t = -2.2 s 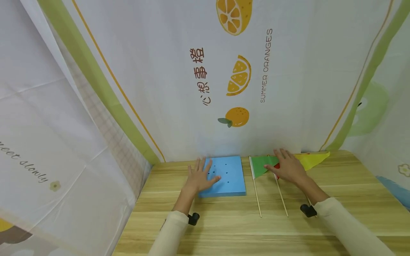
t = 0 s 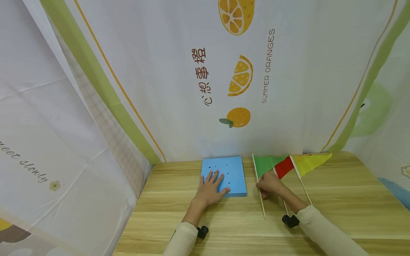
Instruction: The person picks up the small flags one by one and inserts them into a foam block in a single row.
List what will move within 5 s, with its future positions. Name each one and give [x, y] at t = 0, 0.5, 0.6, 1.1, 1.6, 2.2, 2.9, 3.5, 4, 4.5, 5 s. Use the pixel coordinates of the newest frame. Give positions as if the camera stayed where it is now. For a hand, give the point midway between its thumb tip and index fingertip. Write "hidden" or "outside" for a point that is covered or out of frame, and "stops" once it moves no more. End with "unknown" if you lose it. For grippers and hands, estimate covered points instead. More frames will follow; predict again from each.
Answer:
green pennant flag on a stick: [261, 164] [260, 155] [260, 153] [258, 140] [256, 130] [250, 126] [242, 123] [237, 122] [234, 122] [231, 123] [230, 126]
right hand: [257, 189] [256, 181] [256, 179] [254, 171] [249, 164] [243, 158] [237, 151] [231, 148] [227, 147] [224, 147] [222, 148]

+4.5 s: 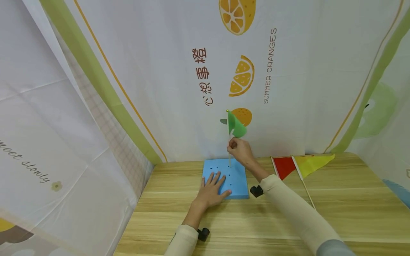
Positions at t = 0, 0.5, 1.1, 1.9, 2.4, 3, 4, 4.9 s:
green pennant flag on a stick: [233, 124] [231, 126] [231, 129] [230, 128] [231, 132] stops
right hand: [225, 148] [224, 149] [224, 152] [224, 152] [233, 152] [249, 155] [277, 175] [282, 191]

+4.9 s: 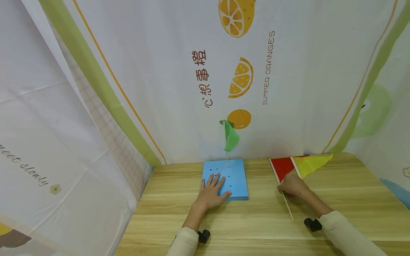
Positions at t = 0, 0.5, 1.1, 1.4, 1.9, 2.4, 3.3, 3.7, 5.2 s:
red pennant flag on a stick: [280, 167] [280, 168] [279, 164] [278, 160] [273, 156] [272, 146] [271, 129] [268, 125] [246, 121]
right hand: [282, 191] [281, 192] [279, 189] [277, 185] [271, 180] [268, 173] [262, 164] [257, 161] [239, 155]

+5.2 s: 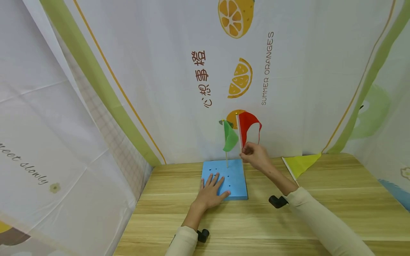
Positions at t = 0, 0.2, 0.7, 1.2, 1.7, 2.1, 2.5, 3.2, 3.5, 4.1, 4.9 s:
red pennant flag on a stick: [244, 122] [242, 122] [238, 122] [233, 123] [232, 125] [230, 129] [228, 133] [228, 136] stops
right hand: [238, 155] [236, 154] [232, 154] [227, 155] [225, 155] [223, 157] [223, 159] [223, 161] [224, 163] [235, 169] [251, 169]

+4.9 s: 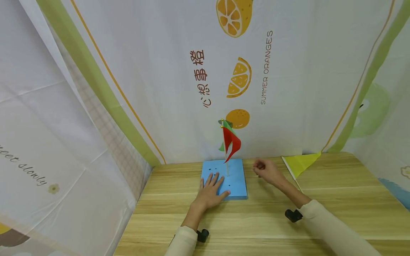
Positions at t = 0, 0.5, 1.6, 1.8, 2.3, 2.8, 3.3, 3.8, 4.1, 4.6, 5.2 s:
yellow pennant flag on a stick: [297, 165] [297, 165] [297, 165] [297, 165] [295, 165] [296, 165] [296, 165] [297, 164] [297, 164] [297, 163] [293, 156]
right hand: [251, 169] [267, 168] [293, 175] [294, 180] [294, 188] [299, 189] [298, 190] [295, 190] [293, 189] [291, 186] [288, 180]

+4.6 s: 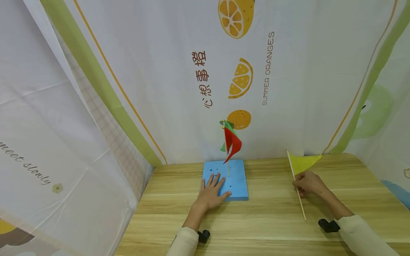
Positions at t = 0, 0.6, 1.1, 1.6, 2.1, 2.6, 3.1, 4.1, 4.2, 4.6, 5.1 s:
yellow pennant flag on a stick: [299, 164] [294, 157] [292, 153] [292, 146] [287, 142] [282, 137] [278, 135] [268, 131] [268, 131] [265, 132] [261, 134]
right hand: [293, 187] [290, 181] [287, 176] [287, 172] [283, 168] [277, 165] [269, 161] [258, 157] [257, 158] [253, 158] [248, 159]

